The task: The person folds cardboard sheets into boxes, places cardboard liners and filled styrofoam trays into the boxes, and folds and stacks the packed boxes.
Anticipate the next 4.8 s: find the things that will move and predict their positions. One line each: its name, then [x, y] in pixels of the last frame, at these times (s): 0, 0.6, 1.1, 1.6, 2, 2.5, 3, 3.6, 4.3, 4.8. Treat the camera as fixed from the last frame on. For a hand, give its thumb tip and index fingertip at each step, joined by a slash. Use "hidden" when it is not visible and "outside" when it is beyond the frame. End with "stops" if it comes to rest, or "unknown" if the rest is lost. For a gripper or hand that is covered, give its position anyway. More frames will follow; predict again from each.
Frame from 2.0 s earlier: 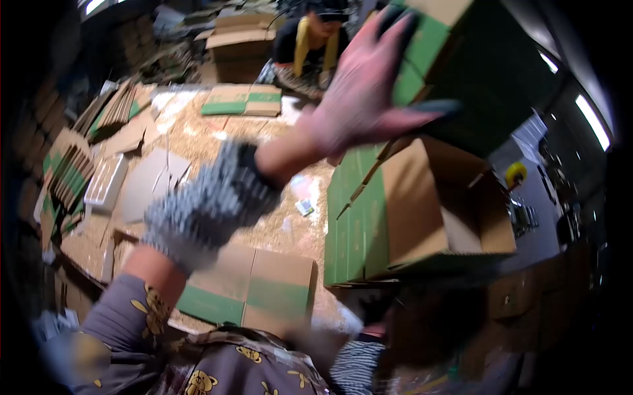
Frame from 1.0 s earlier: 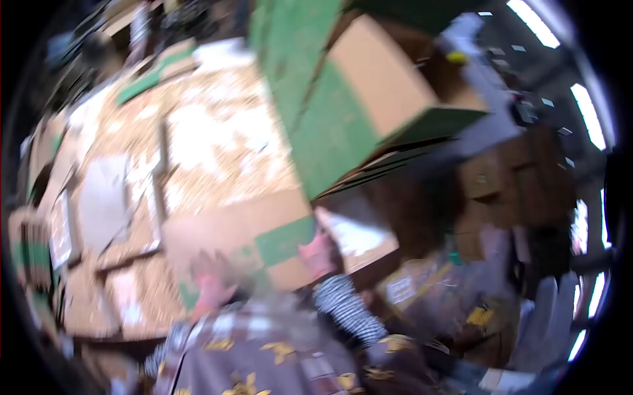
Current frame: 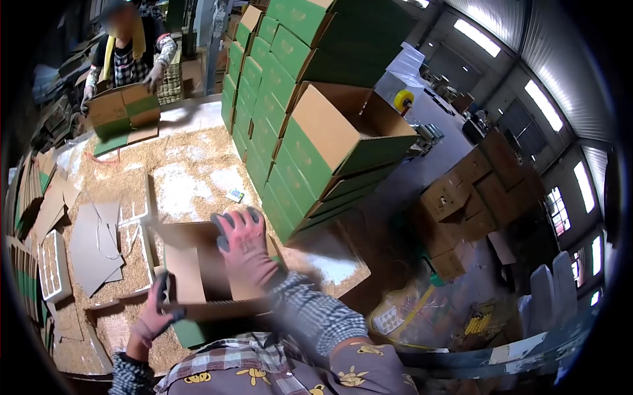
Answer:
green and brown cardboard box: [218, 279] [163, 277] [198, 269] [207, 286] [214, 311] [176, 274] [189, 277] [198, 279] [210, 277] [356, 89]
husk-filled styrofoam tray: [124, 262] [124, 262] [135, 262] [129, 253] [168, 264] [193, 274] [192, 272] [227, 262] hidden hidden
grey cardboard liner: [96, 245] [96, 245] [96, 245] [96, 245] [96, 245] [91, 252] [129, 279] [203, 264] [204, 279] [377, 98]
left hand: [180, 314]/[163, 278] [236, 307]/[244, 295] [136, 278]/[128, 295] [116, 298]/[104, 282] [134, 268]/[131, 253] [106, 258]/[89, 248] [137, 272]/[122, 247] [191, 303]/[195, 289] [165, 279]/[166, 269] [313, 100]/[293, 96]
right hand: [220, 254]/[217, 219] [246, 271]/[245, 242] [260, 259]/[244, 239] [252, 260]/[240, 242] [241, 279]/[244, 246] [233, 265]/[225, 233] [236, 260]/[227, 233] [232, 247]/[236, 231] [236, 271]/[238, 248] [405, 156]/[401, 148]

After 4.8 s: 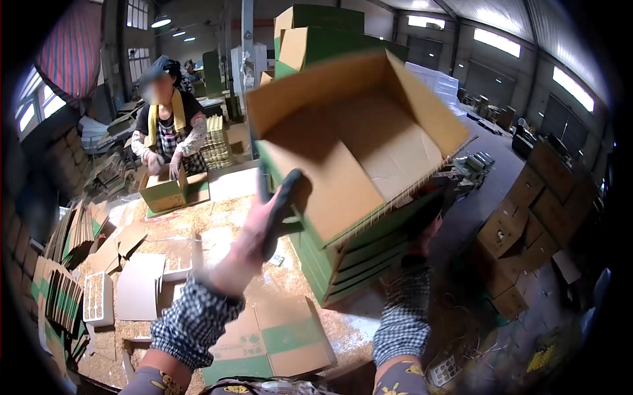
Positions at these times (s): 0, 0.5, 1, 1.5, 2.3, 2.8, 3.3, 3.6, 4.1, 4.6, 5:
green and brown cardboard box: [354, 148] [337, 176] stops
green and brown cardboard box: [265, 341] [247, 341] [117, 342] [134, 364] [132, 350] [141, 348] [121, 344] [156, 356] [170, 348] [219, 387] [167, 349]
husk-filled styrofoam tray: [105, 367] [105, 367] [105, 367] [105, 367] [105, 367] [105, 367] [105, 367] [105, 367] [110, 373] [177, 339] [175, 349]
left hand: [288, 179]/[284, 172] [200, 353]/[179, 343] [153, 357]/[161, 340] [162, 363]/[167, 347] [144, 372]/[150, 347] [158, 342]/[149, 324] [151, 353]/[151, 344] [116, 357]/[109, 349] [107, 391]/[105, 388] [125, 342]/[128, 328] [155, 353]/[154, 345]
right hand: [436, 205]/[432, 195] [302, 343]/[318, 331] [249, 318]/[268, 297] [205, 310]/[222, 280] [182, 317]/[181, 297] [185, 323]/[185, 297] [209, 359]/[205, 341] [208, 358]/[200, 343] [211, 347]/[201, 332] [246, 359]/[243, 336] [201, 361]/[197, 331]

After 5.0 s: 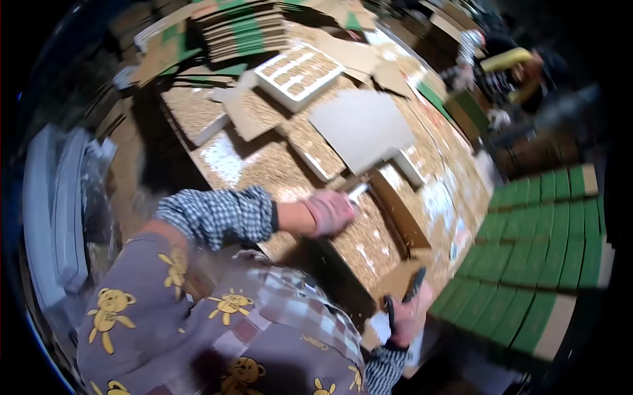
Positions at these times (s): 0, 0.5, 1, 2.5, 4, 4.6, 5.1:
green and brown cardboard box: [371, 247] [373, 254] [381, 252] [561, 337] stops
green and brown cardboard box: hidden hidden hidden [396, 277] [395, 259] [387, 221] [364, 236]
brown cardboard liner: [255, 112] [277, 134] [385, 259] hidden hidden hidden hidden
left hand: [346, 226]/[350, 215] [272, 157]/[276, 149] [351, 256]/[363, 250] [425, 243]/[423, 220] [354, 222]/[366, 207] [398, 255]/[412, 243] [281, 69]/[269, 66]
right hand: [389, 294]/[418, 274] [405, 288]/[426, 277] [414, 284]/[420, 276] [466, 356]/[472, 357] [365, 304]/[415, 285] [400, 278]/[412, 266] [392, 284]/[407, 265]

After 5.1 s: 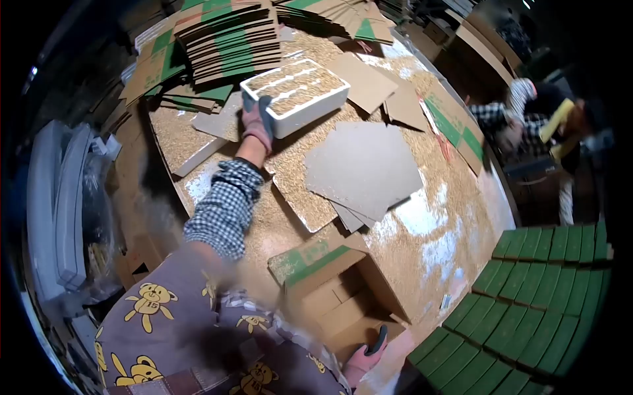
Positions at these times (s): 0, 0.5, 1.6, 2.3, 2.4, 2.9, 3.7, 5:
green and brown cardboard box: [341, 301] [314, 347] [349, 313] [349, 305] [341, 289] hidden hidden hidden
green and brown cardboard box: hidden hidden hidden hidden hidden outside [342, 303] [350, 346]
husk-filled styrofoam tray: [295, 94] [371, 315] [345, 306] hidden hidden hidden hidden hidden
grey cardboard liner: [361, 168] [361, 168] [392, 209] [332, 278] [330, 266] hidden hidden hidden
left hand: [265, 99]/[255, 92] [342, 300]/[369, 281] [323, 262]/[340, 254] [324, 257]/[330, 243] [321, 257]/[324, 248] unknown
right hand: [363, 348]/[383, 331] [363, 351]/[384, 340] [378, 341]/[391, 330] [361, 330]/[381, 319] [353, 323]/[376, 313] unknown

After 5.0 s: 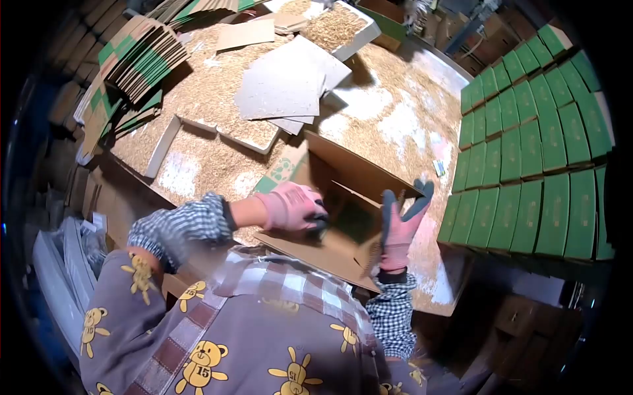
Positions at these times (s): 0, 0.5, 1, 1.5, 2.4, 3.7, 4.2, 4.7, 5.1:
green and brown cardboard box: [336, 212] [331, 192] [323, 175] [330, 188] [315, 231] [343, 173] [334, 186] [482, 107] hidden
husk-filled styrofoam tray: [247, 130] [247, 130] [247, 130] [254, 125] [329, 164] hidden hidden hidden hidden
brown cardboard liner: hidden hidden hidden hidden [274, 11] [349, 149] hidden hidden hidden
left hand: [315, 223]/[328, 213] [300, 178]/[297, 150] [350, 220]/[372, 211] [253, 127]/[226, 131] [284, 150]/[297, 121] [292, 190]/[305, 188] [310, 154]/[305, 132] [396, 77]/[414, 73] unknown
right hand: [398, 199]/[428, 187] [334, 230]/[372, 191] [398, 236]/[405, 217] [373, 227]/[382, 213] [365, 232]/[379, 208] [379, 214]/[395, 198] [361, 203]/[369, 196] [537, 239]/[536, 211] unknown

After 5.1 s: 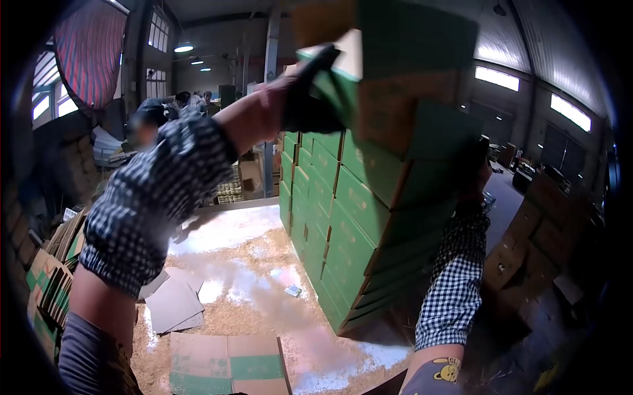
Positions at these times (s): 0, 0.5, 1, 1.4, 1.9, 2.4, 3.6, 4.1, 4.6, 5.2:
green and brown cardboard box: [386, 64] [384, 74] [383, 83] [382, 90] [382, 90] [382, 90] hidden hidden hidden hidden
green and brown cardboard box: [228, 365] [228, 365] [228, 365] [195, 365] [162, 365] [170, 363] [172, 356] [197, 391] [168, 342] [172, 340]
husk-filled styrofoam tray: [112, 323] [112, 323] [112, 323] [112, 323] [112, 323] [112, 323] [110, 320] [175, 340] [176, 347] [174, 342]
grey cardboard liner: [173, 301] [173, 301] [173, 301] [173, 301] [173, 301] [173, 301] [173, 301] [173, 301] [173, 301] [155, 285]
left hand: [341, 56]/[347, 86] [311, 175]/[330, 154] [186, 367]/[173, 349] [170, 371]/[165, 347] [127, 346]/[128, 335] [153, 368]/[143, 342] [104, 331]/[99, 335] [127, 333]/[127, 318] [152, 348]/[151, 345] [131, 279]/[131, 271]
right hand: [482, 141]/[474, 136] [454, 247]/[461, 235] [264, 372]/[274, 357] [265, 365]/[264, 355] [197, 343]/[212, 316] [177, 342]/[178, 327] [195, 365]/[189, 346] [215, 360]/[225, 351] [199, 357]/[199, 331] [198, 352]/[195, 336]

